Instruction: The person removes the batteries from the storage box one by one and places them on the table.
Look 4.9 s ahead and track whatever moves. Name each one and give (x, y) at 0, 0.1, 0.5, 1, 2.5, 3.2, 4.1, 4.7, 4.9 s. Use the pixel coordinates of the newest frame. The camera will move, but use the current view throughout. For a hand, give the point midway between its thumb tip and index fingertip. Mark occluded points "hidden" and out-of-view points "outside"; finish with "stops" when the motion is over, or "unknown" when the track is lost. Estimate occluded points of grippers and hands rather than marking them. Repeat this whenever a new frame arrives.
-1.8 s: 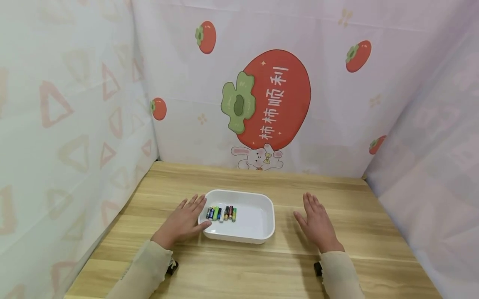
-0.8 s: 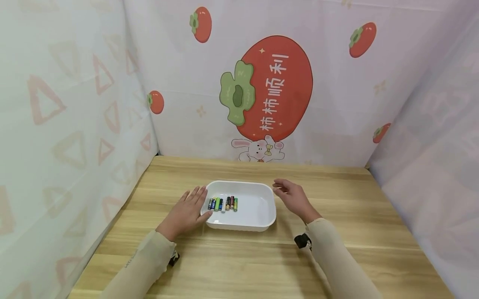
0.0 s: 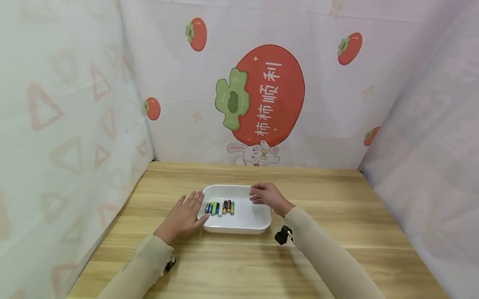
green and yellow battery: (232, 208) (232, 208) (232, 208) (232, 208) hidden (234, 204) (237, 204) (242, 201) (244, 200)
right hand: (251, 190) (248, 192) (241, 199) (235, 201) (236, 207) (236, 204) (238, 206) (243, 204) (245, 202)

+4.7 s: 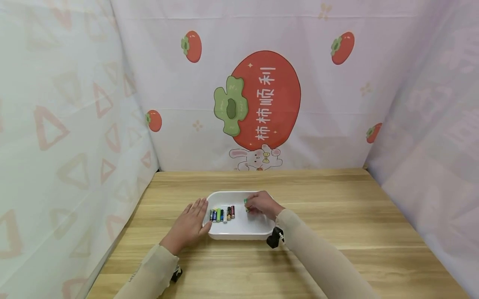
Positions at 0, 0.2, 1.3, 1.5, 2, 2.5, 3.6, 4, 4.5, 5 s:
green and yellow battery: (246, 205) (248, 204) (273, 201) (279, 203) (289, 206) stops
right hand: (245, 206) (246, 204) (273, 200) (278, 203) (288, 205) (293, 208) (291, 208) (292, 208) (293, 207) (294, 201)

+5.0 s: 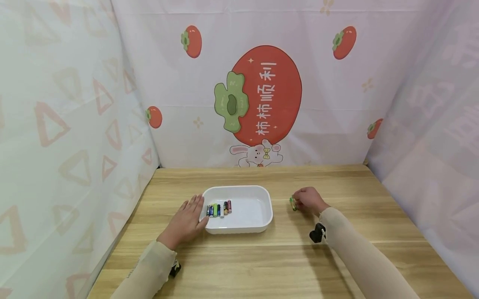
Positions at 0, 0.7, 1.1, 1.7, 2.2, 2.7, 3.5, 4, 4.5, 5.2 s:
right hand: (295, 197) (278, 187) (266, 187) (251, 190) (242, 194) (235, 198) (228, 202) (228, 206) stops

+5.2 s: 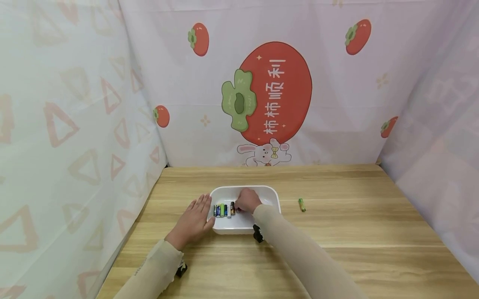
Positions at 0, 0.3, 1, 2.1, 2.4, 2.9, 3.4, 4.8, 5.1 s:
red battery: (237, 208) (237, 208) (237, 207) (237, 204) (238, 204) (241, 204) (245, 204) (262, 199) (266, 198)
right hand: (237, 209) (237, 208) (235, 205) (235, 203) (236, 203) (239, 202) (243, 202) (261, 197) (265, 196)

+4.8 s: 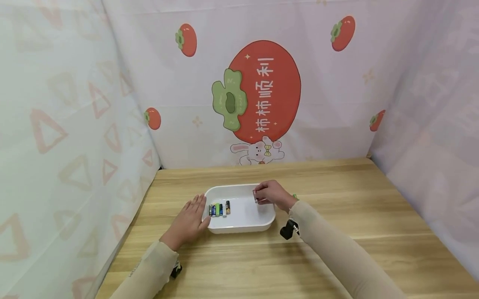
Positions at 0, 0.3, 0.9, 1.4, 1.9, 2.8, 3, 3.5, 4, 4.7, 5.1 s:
red battery: (255, 196) (259, 195) (269, 194) (275, 195) (282, 195) (296, 196) (299, 197) (300, 199) stops
right hand: (254, 194) (258, 193) (268, 191) (274, 192) (282, 191) (297, 192) (299, 194) (301, 196) (300, 199) stops

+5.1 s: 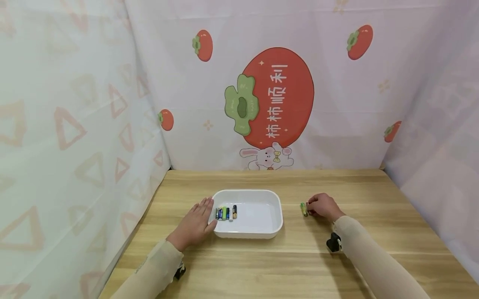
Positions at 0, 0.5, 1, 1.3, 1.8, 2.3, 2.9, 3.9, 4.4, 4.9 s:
right hand: (308, 208) (307, 208) (307, 204) (300, 199) (287, 194) (272, 193) (257, 197) (239, 206) (236, 209) (234, 212)

